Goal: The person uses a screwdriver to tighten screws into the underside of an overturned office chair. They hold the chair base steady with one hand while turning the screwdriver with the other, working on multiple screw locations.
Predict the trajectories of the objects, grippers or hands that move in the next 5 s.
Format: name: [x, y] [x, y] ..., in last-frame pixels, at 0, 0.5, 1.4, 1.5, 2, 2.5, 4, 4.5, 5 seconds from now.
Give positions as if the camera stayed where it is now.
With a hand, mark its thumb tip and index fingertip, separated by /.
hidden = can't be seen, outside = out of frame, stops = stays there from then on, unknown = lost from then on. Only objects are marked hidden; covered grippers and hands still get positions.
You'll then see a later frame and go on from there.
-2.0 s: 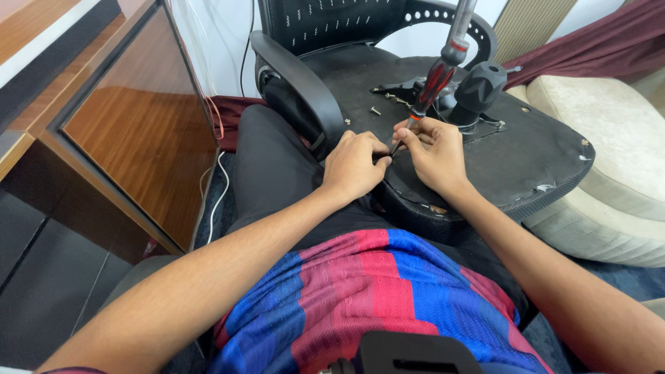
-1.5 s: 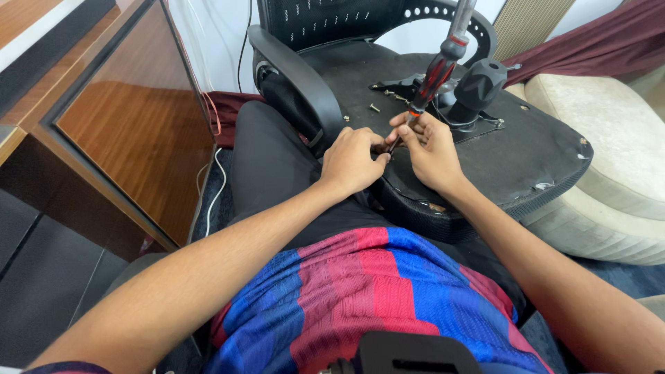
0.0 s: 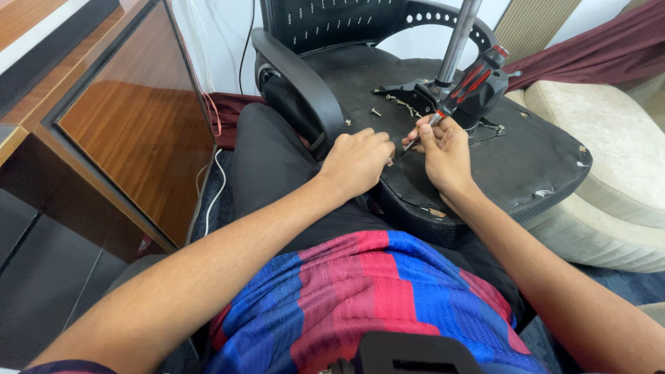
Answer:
red and black screwdriver: [454, 99] [455, 98] [455, 99] [455, 100] [442, 99] [435, 95] [434, 96] [432, 97] [417, 106]
right hand: [422, 124]/[417, 124] [423, 123]/[418, 124] [424, 124]/[419, 124] [424, 123]/[420, 122] [418, 122]/[417, 128] [408, 127]/[409, 126] [405, 132]/[409, 126] [404, 133]/[407, 127] [398, 139]/[397, 139]

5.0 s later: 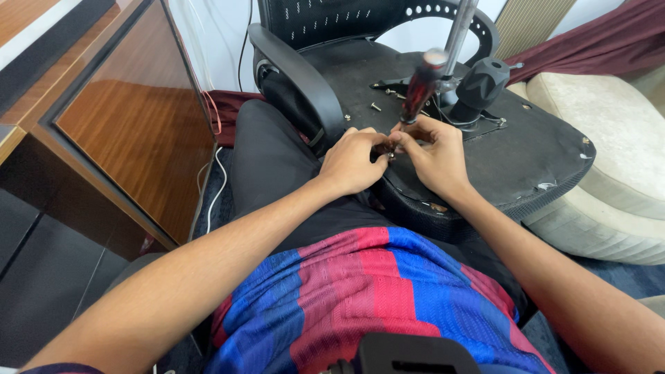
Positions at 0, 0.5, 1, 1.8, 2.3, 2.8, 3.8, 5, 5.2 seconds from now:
red and black screwdriver: [415, 100] [428, 92] [432, 89] [440, 89] [433, 90] [434, 91] [429, 94] [397, 103] [418, 91]
right hand: [396, 134]/[396, 134] [401, 126]/[401, 126] [406, 122]/[405, 126] [410, 120]/[409, 123] [403, 126]/[405, 126] [405, 125]/[407, 126] [401, 126]/[404, 129] [394, 138]/[395, 133] [400, 132]/[400, 126]

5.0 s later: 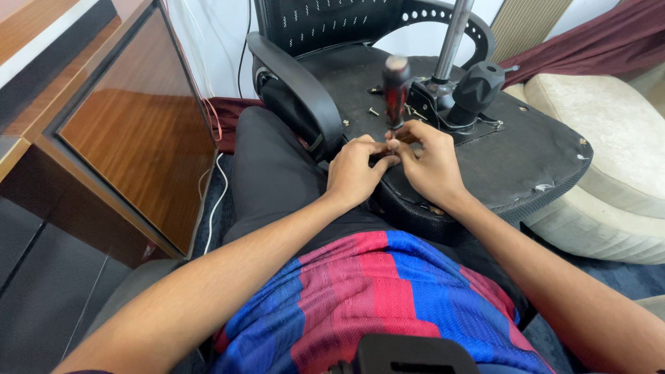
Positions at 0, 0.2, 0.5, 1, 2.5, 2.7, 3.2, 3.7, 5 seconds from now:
red and black screwdriver: [395, 107] [415, 95] [430, 91] [427, 91] [425, 96] [423, 96] [413, 93] [435, 91] [421, 99]
right hand: [393, 142]/[393, 136] [399, 135]/[399, 130] [403, 130]/[405, 126] [400, 132]/[404, 126] [398, 132]/[401, 128] [396, 134]/[399, 130] [397, 134]/[396, 135] [407, 128]/[402, 127] [401, 134]/[399, 131]

